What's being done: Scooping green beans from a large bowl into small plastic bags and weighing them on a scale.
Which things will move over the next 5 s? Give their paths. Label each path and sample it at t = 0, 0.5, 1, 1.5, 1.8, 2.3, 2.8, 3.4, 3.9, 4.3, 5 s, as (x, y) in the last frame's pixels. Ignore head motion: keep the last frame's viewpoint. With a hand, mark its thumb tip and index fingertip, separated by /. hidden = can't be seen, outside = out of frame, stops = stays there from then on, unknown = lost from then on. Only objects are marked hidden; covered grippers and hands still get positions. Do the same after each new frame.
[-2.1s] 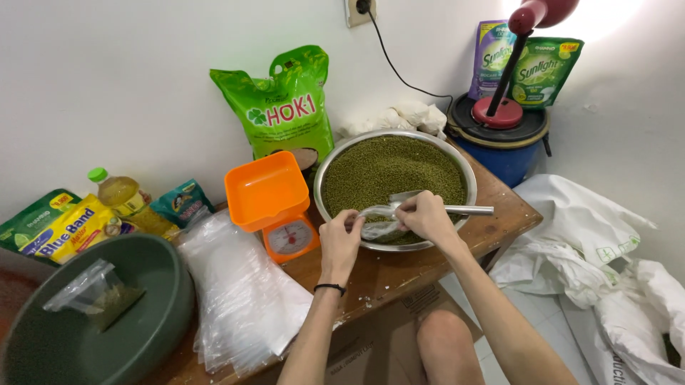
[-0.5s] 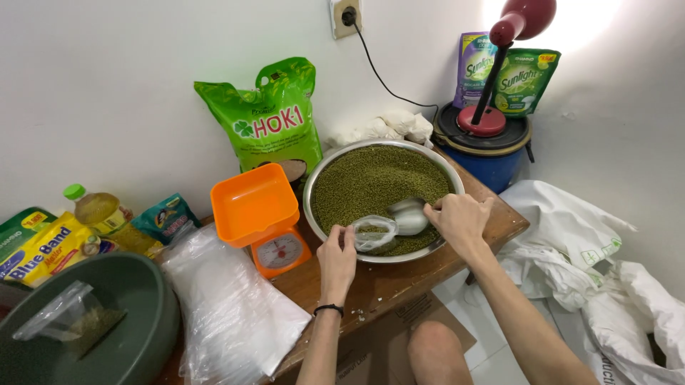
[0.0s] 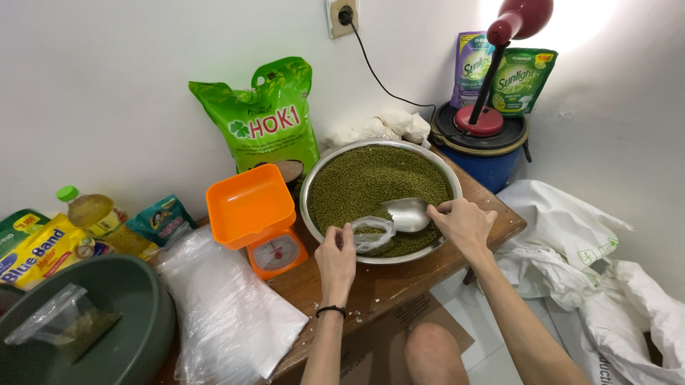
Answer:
metal scoop: (414, 215) (420, 207) (415, 218) (405, 215) (399, 213) (394, 209) (409, 196) (414, 216) (414, 220) stops
left hand: (348, 227)/(351, 241) (353, 230)/(350, 244) (354, 231)/(351, 245) (352, 232)/(352, 243) (352, 233)/(352, 243) (351, 232)/(352, 243) (352, 231)/(351, 244) (350, 230)/(349, 241) (351, 231)/(349, 241) (352, 231)/(351, 236) (346, 222)/(350, 225)
right hand: (425, 207)/(431, 215) (437, 202)/(442, 211) (434, 209)/(439, 213) (418, 202)/(427, 208) (415, 198)/(425, 206) (407, 192)/(416, 198) (429, 182)/(438, 188) (431, 207)/(438, 214) (417, 207)/(425, 207) (380, 233)/(379, 230) (383, 220)/(380, 215)

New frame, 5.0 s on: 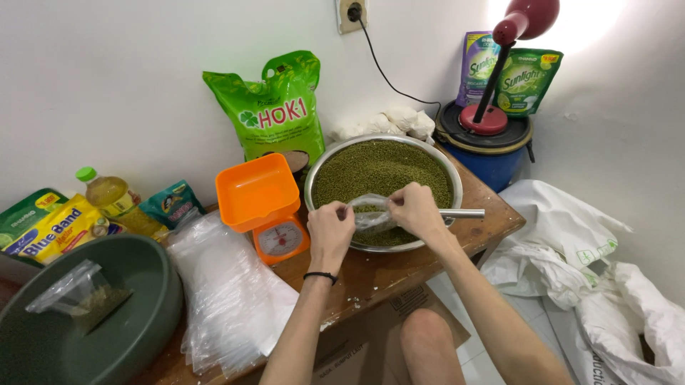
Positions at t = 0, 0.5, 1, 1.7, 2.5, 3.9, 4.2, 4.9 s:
small clear plastic bag of beans: (370, 215) (323, 179) (255, 182) (255, 200) stops
left hand: (348, 209)/(352, 212) (292, 172)/(299, 175) (225, 177)/(230, 179) (230, 199)/(235, 200) (223, 210)/(218, 211) (196, 264)/(196, 253) (203, 249)/(205, 241) (212, 204)/(215, 201)
right hand: (384, 209)/(381, 204) (339, 164)/(335, 170) (272, 161)/(268, 168) (271, 187)/(270, 187) (285, 189)/(291, 184) (317, 213)/(319, 200) (310, 208)/(311, 199) (286, 185)/(287, 181)

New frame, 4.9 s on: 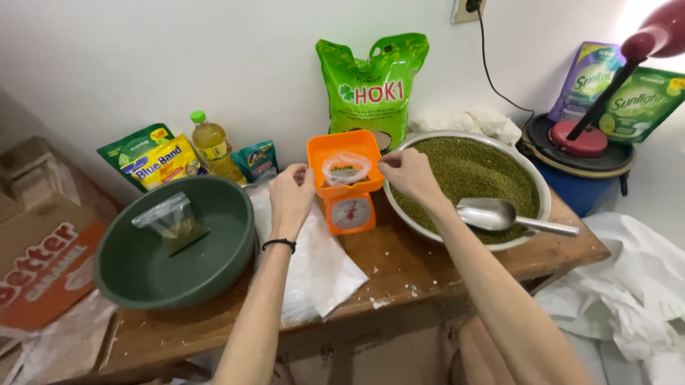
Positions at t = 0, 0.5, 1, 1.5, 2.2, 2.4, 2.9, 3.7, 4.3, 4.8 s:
small clear plastic bag of beans: (345, 170) (343, 170) (347, 169) (389, 146) (439, 212) (442, 216) (446, 216) stops
metal scoop: (498, 216) (498, 216) (498, 216) (498, 216) (498, 216) (498, 216) (492, 218) (505, 213) (491, 215) (506, 202)
left hand: (310, 168)/(310, 167) (326, 159)/(324, 164) (326, 161)/(327, 158) (364, 132)/(367, 131) (419, 200)/(420, 198) (423, 205)/(424, 203) (430, 206)/(423, 211) (424, 208)/(426, 211) (425, 207)/(425, 213) (432, 202)/(422, 202)
right hand: (380, 164)/(379, 162) (360, 164)/(360, 164) (368, 161)/(363, 158) (412, 137)/(406, 137) (458, 207)/(452, 205) (461, 211)/(457, 208) (506, 208)/(517, 211) (529, 205)/(534, 213) (507, 209)/(510, 220) (523, 201)/(523, 211)

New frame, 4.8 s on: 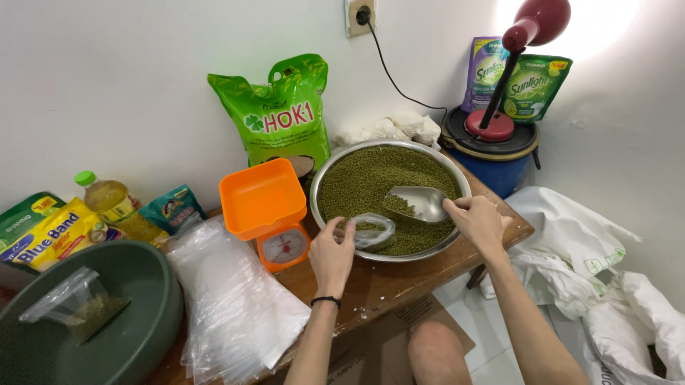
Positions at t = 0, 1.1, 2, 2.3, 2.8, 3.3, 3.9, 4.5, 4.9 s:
small clear plastic bag of beans: (371, 231) (374, 237) (374, 232) (374, 232) (372, 232) (372, 232) (363, 203) (281, 182) (254, 198)
metal scoop: (425, 204) (397, 207) (420, 204) (417, 212) stops
left hand: (352, 221)/(345, 221) (356, 218)/(356, 216) (358, 221)/(355, 222) (356, 224)/(354, 227) (356, 224)/(354, 228) (355, 224)/(355, 227) (337, 194)/(342, 195) (249, 174)/(254, 175) (227, 192)/(231, 193)
right hand: (440, 199)/(444, 208) (414, 193)/(423, 200) (440, 196)/(446, 202) (431, 205)/(439, 212) (430, 212)/(440, 215) (382, 227)/(380, 223) (381, 196)/(375, 196) (297, 166)/(297, 164) (273, 178)/(268, 177)

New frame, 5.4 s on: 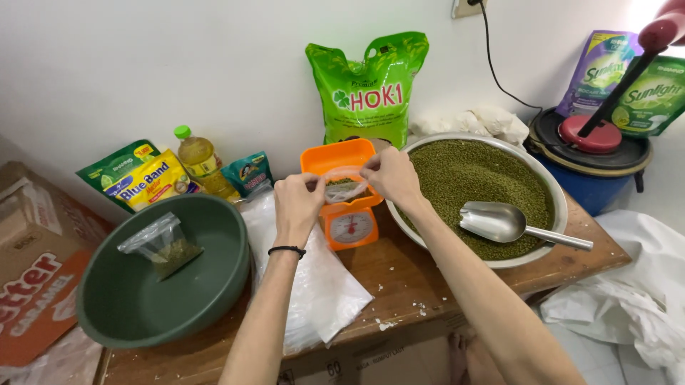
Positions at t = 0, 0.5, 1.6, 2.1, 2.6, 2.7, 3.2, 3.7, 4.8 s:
small clear plastic bag of beans: (344, 187) (347, 188) (346, 187) (346, 187) (346, 187) (346, 187) (346, 187) (345, 188) (417, 173)
left hand: (323, 179)/(324, 181) (326, 182)/(316, 184) (306, 242)/(306, 233) (285, 249)/(287, 237) (294, 221)/(294, 214) (296, 215)/(297, 208) (315, 181)/(311, 179) (329, 183)/(325, 187) (389, 162)/(393, 159)
right hand: (361, 173)/(360, 170) (371, 172)/(373, 168) (443, 209)/(435, 201) (451, 213)/(446, 202) (418, 196)/(418, 190) (405, 191)/(405, 186) (374, 173)/(374, 166) (361, 179)/(360, 174) (441, 161)/(434, 155)

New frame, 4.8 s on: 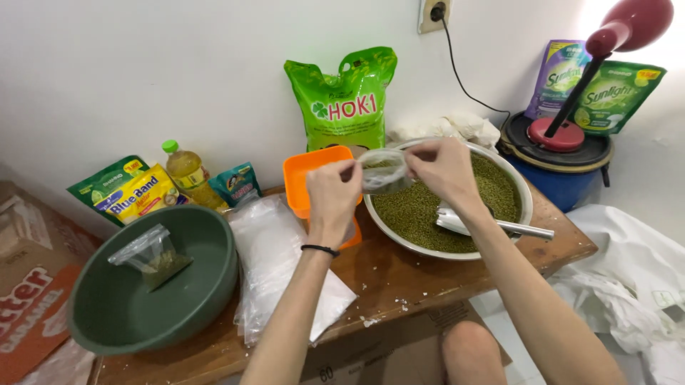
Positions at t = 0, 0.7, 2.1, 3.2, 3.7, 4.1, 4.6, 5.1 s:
small clear plastic bag of beans: (383, 172) (426, 222) (432, 229) (433, 226) (434, 225) (431, 228) (438, 229) (437, 222)
metal scoop: (466, 221) (466, 221) (498, 211) (484, 212) (491, 209) (485, 212) (474, 208) (478, 195)
left hand: (358, 164)/(362, 161) (403, 211)/(405, 209) (407, 222)/(406, 236) (406, 215)/(410, 234) (420, 218)/(409, 235) (416, 227)/(408, 230) (426, 223)/(418, 218) (423, 223)/(417, 217)
right hand: (405, 160)/(399, 156) (443, 215)/(440, 211) (518, 206)/(529, 212) (506, 210)/(506, 220) (514, 208)/(514, 215) (510, 206)/(512, 211) (502, 201)/(505, 203) (511, 192)/(511, 195)

